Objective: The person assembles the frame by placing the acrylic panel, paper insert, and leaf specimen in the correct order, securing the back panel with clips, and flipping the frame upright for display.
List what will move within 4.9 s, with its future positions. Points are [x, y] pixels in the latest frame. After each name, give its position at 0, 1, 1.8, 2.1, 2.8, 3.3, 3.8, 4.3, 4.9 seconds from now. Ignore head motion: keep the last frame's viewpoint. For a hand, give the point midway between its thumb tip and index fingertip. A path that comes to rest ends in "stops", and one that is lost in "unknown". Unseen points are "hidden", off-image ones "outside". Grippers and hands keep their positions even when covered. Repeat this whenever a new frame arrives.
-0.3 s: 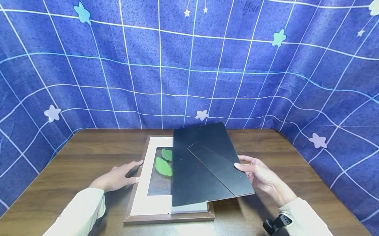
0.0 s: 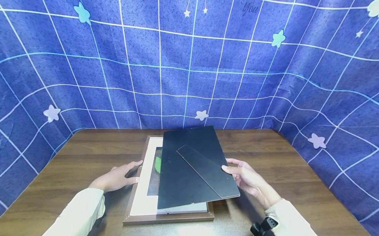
black back panel with stand: [194, 165] [174, 171] stops
right hand: [218, 164] [197, 168] [195, 171] [195, 173] [195, 180] [195, 177] [195, 176] [199, 171] [200, 178]

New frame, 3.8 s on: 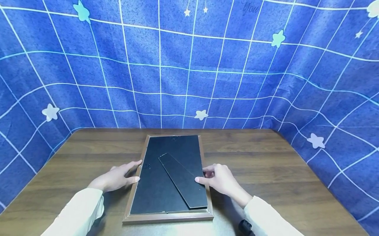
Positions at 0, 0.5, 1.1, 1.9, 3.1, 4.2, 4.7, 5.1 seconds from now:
right hand: [195, 176] [199, 170] [200, 178] [202, 185] stops

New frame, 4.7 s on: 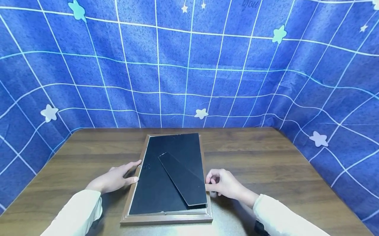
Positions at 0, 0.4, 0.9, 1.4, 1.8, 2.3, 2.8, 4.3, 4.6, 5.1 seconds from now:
right hand: [202, 186] [201, 185] [202, 183] [203, 183] [201, 184] [199, 183] [196, 180] [194, 165] stops

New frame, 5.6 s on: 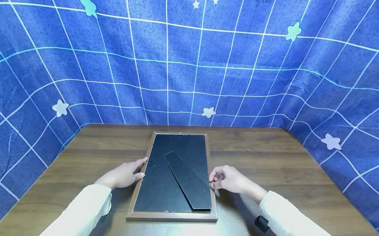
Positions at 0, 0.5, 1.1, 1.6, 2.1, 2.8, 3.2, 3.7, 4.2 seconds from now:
left hand: [143, 166] [144, 169] [145, 173] stops
right hand: [207, 184] [206, 189] [204, 187] [205, 188] [204, 184] [203, 183] [198, 186] [200, 188] [200, 188]

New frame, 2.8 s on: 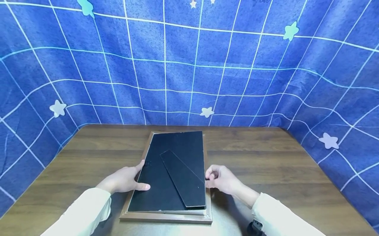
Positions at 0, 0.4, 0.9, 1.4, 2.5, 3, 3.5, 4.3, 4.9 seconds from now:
black back panel with stand: [172, 169] [172, 170] [172, 171] [172, 171] [172, 170] [173, 172] [173, 172] [175, 175] [179, 174]
right hand: [201, 183] [196, 185] [198, 187] [198, 188] [196, 185] [205, 175] [196, 172] [199, 175] [205, 170]

